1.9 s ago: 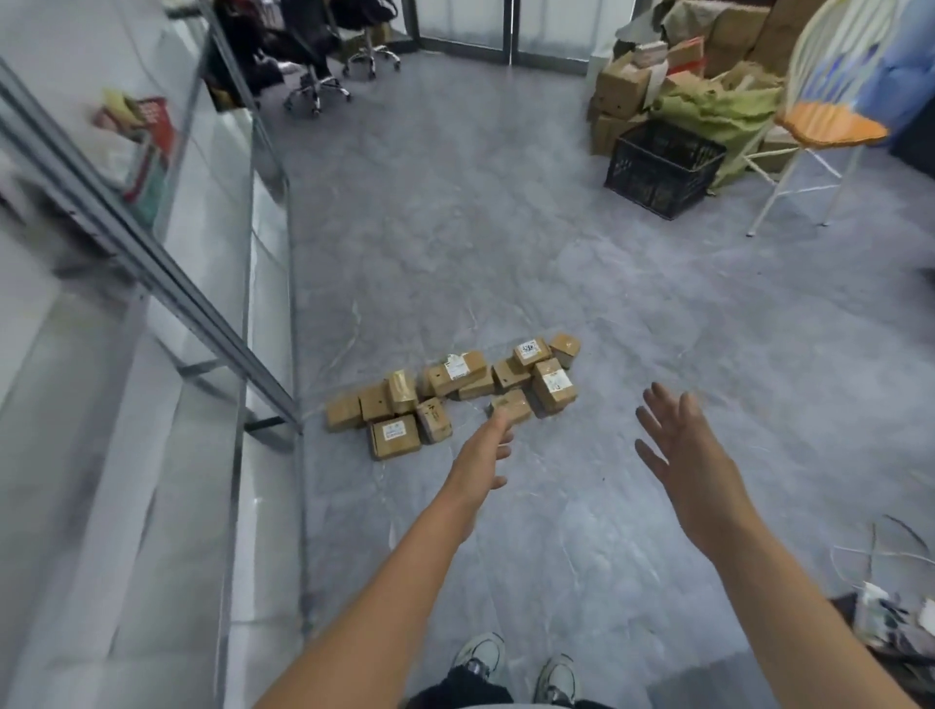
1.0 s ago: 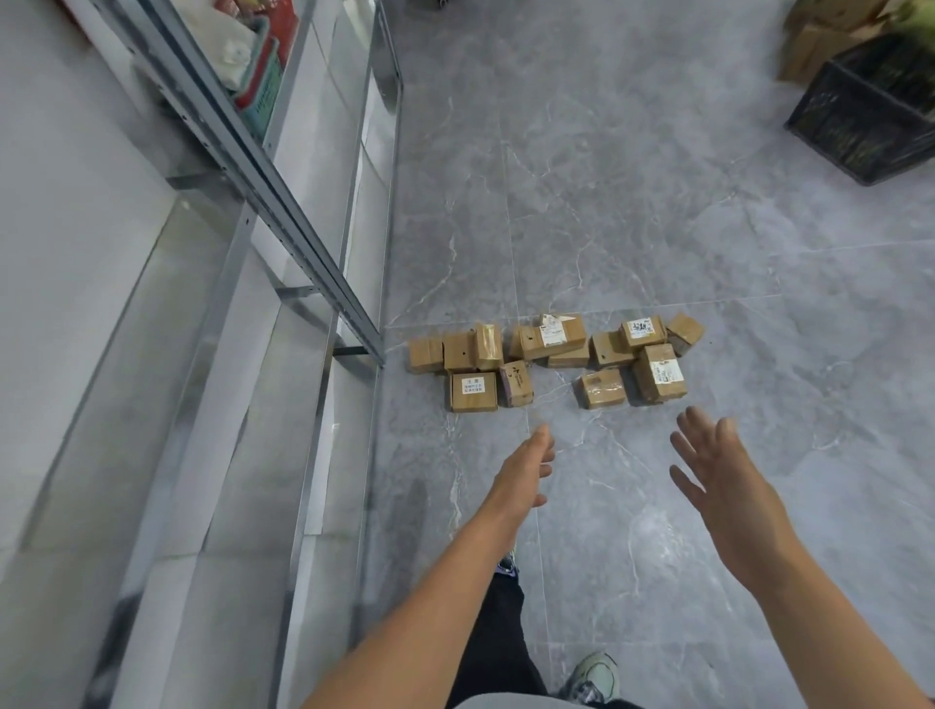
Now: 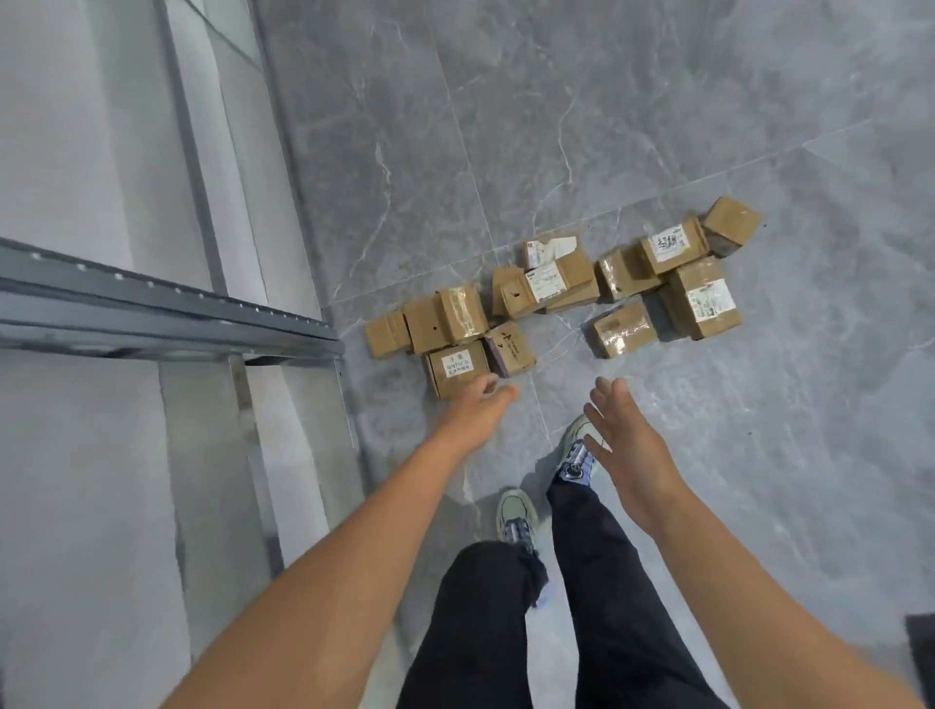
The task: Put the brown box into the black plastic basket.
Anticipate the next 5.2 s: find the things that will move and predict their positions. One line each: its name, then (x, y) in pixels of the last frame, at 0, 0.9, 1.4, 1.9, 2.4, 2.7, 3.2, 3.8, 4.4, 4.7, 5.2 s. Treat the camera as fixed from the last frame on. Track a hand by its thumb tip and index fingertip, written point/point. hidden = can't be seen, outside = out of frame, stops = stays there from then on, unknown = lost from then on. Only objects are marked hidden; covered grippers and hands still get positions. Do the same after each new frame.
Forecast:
small brown box with black logo and purple stripe: (510, 348) (515, 350) (528, 362) (616, 335) (852, 373) outside outside outside outside outside outside
left hand: (517, 384)/(503, 377) (510, 329)/(508, 331) (513, 346)/(517, 347) (605, 323)/(609, 294) (808, 358)/(865, 274) outside unknown
right hand: (614, 380)/(597, 377) (543, 344)/(540, 361) (564, 354)/(543, 358) (688, 335)/(647, 326) outside outside unknown

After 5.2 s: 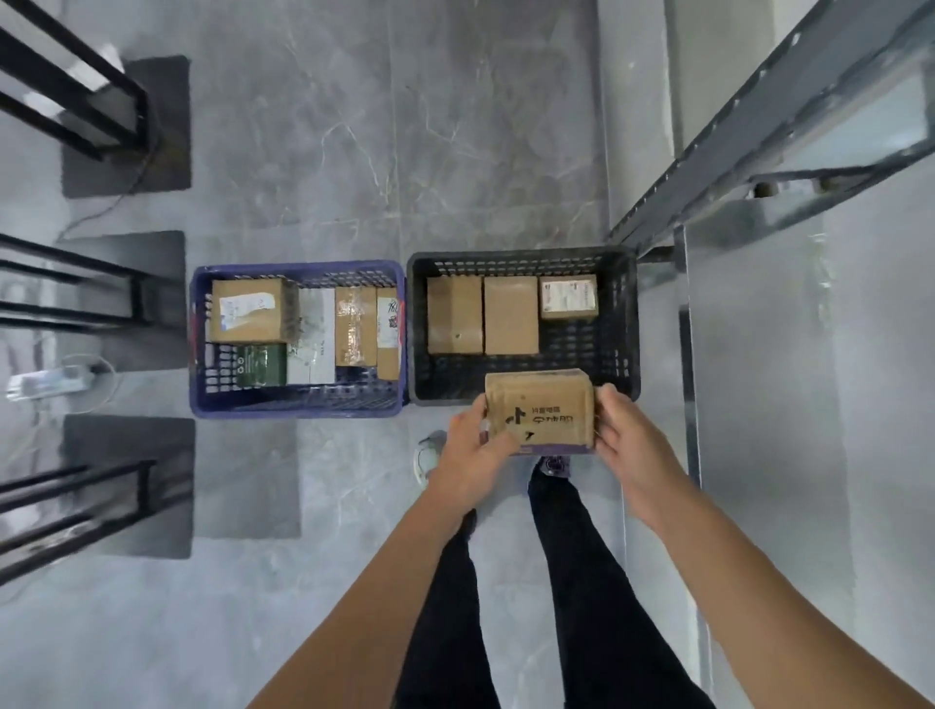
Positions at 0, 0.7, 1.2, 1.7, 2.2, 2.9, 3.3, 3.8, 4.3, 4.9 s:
small brown box with black logo and purple stripe: (539, 412) (470, 361) (472, 363) (452, 362) (452, 360) (443, 376) (443, 376) (443, 376) hidden hidden
left hand: (528, 426)/(522, 392) (468, 354)/(452, 365) (470, 358)/(456, 360) (463, 364)/(448, 367) (460, 359)/(451, 366) (331, 192)/(341, 192) outside unknown
right hand: (604, 392)/(573, 396) (489, 361)/(485, 361) (490, 364)/(487, 363) (470, 363)/(463, 364) (470, 368)/(469, 365) (477, 128)/(479, 155) outside unknown

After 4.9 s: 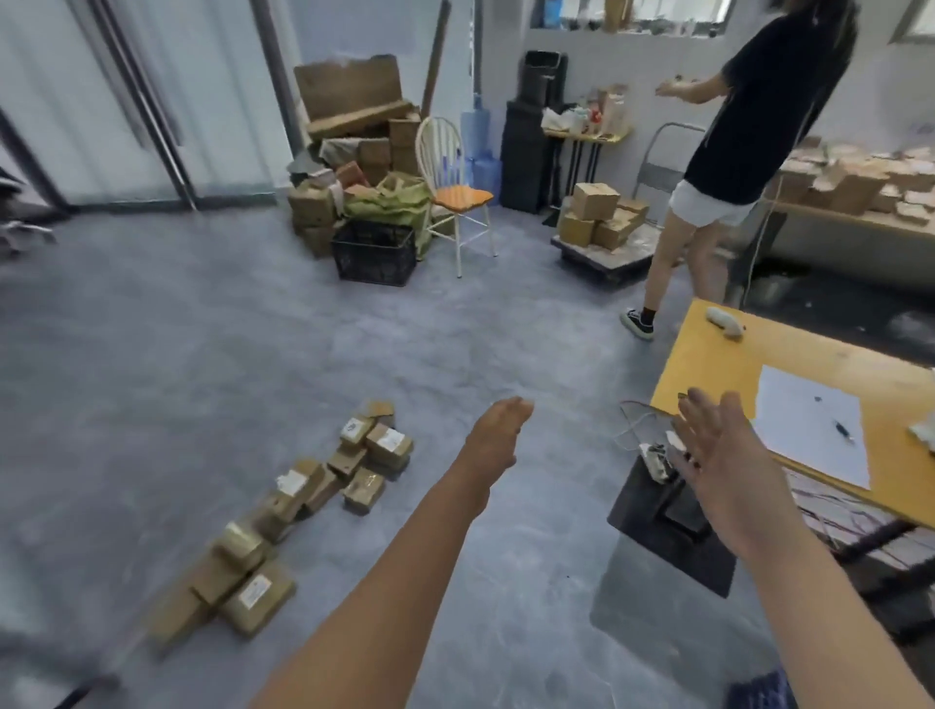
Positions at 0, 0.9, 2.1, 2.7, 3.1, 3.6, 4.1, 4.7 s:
long brown box with white shipping label: (292, 488) (292, 488) (292, 488) (292, 488) (292, 488) (294, 484) (280, 424) (313, 299)
left hand: (527, 401)/(526, 401) (304, 500)/(307, 503) (234, 430)/(240, 446) (262, 445)/(267, 443) (260, 476)/(261, 495) (254, 488)/(263, 506) (233, 422)/(250, 419) (262, 285)/(279, 299)
right hand: (716, 385)/(685, 386) (387, 397)/(371, 414) (301, 357)/(306, 377) (304, 389)/(313, 409) (299, 432)/(313, 447) (294, 439)/(304, 463) (298, 384)/(305, 413) (339, 257)/(345, 292)

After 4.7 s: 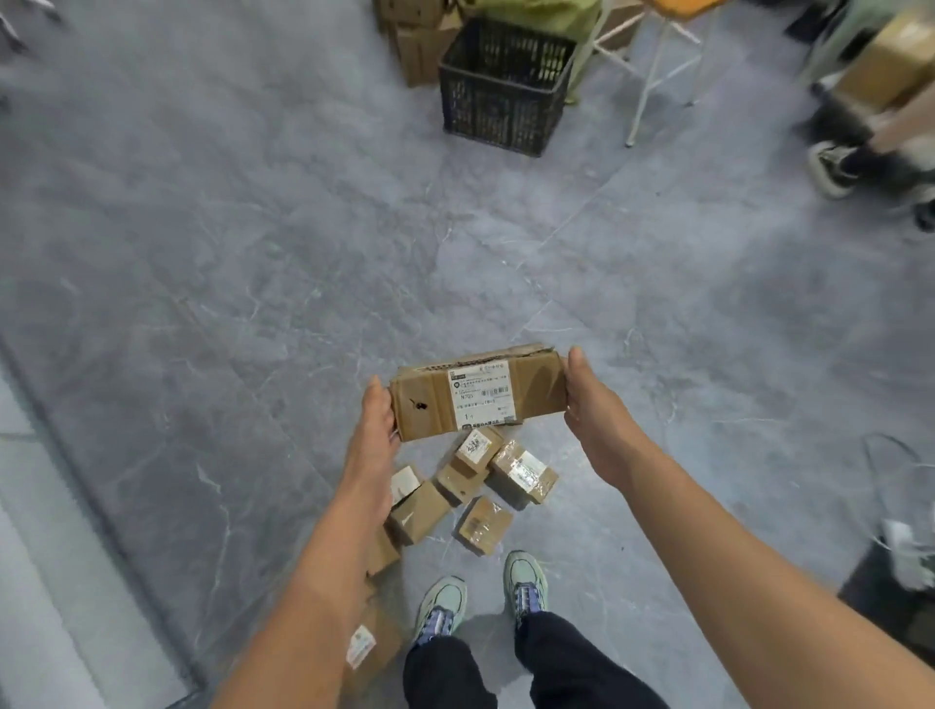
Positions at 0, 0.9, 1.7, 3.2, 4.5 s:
long brown box with white shipping label: (479, 393) outside hidden hidden outside
left hand: (373, 382)/(405, 381) outside unknown
right hand: (575, 341)/(542, 363) outside unknown

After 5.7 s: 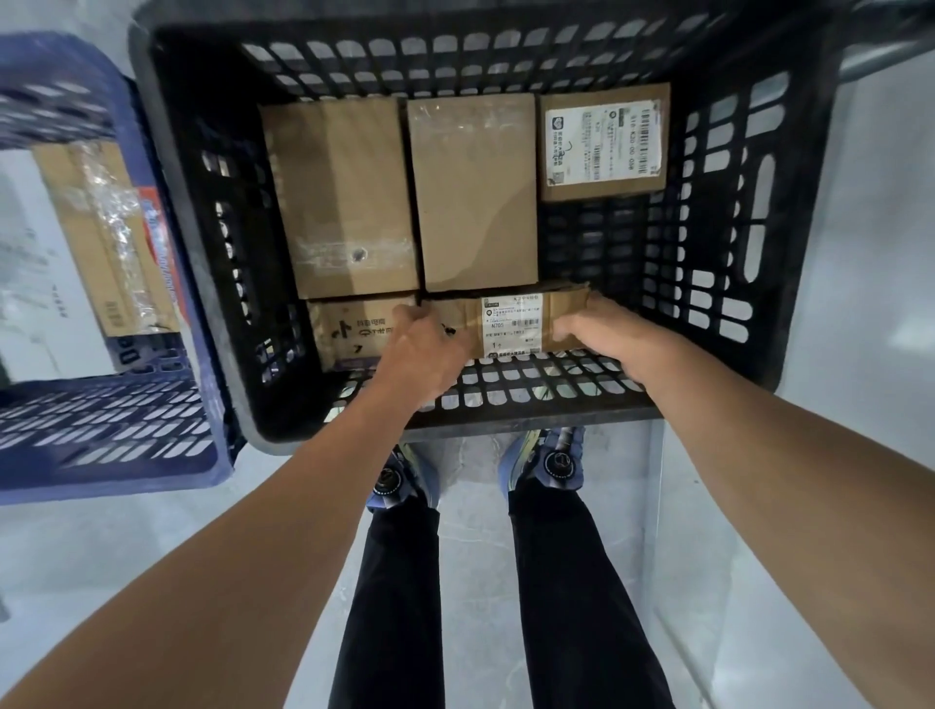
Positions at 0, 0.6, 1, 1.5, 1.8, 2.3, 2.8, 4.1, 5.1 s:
long brown box with white shipping label: (508, 323) (511, 318) (488, 364) (488, 364) (488, 364) (488, 364) hidden hidden hidden
left hand: (466, 332)/(440, 327) (473, 329)/(444, 312) (356, 198)/(375, 189) unknown
right hand: (561, 335)/(560, 319) (556, 329)/(573, 304) (895, 34)/(736, 121) unknown

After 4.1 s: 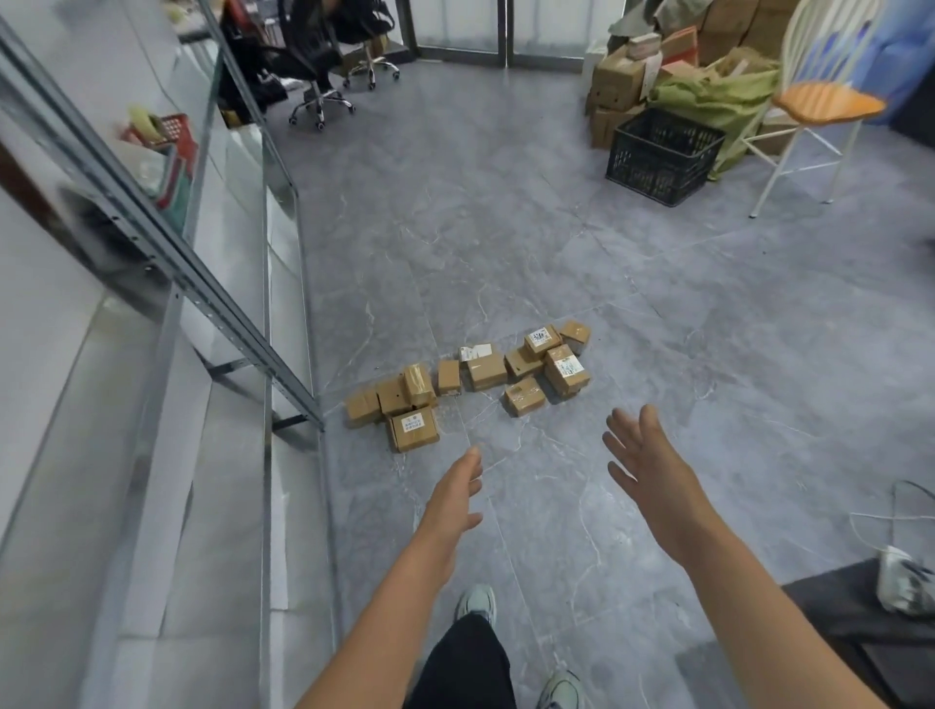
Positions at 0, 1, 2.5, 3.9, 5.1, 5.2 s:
small taped brown box with red print: (523, 396) (523, 396) (525, 394) (567, 172) (806, 359) (827, 436)
left hand: (474, 450)/(479, 454) (473, 319)/(479, 340) (503, 375)/(511, 391) (538, 153)/(558, 163) (821, 260)/(846, 311) (852, 325)/(874, 387)
right hand: (643, 405)/(613, 409) (559, 280)/(553, 314) (531, 365)/(532, 385) (604, 154)/(584, 160) (835, 389)/(843, 365) (846, 482)/(861, 447)

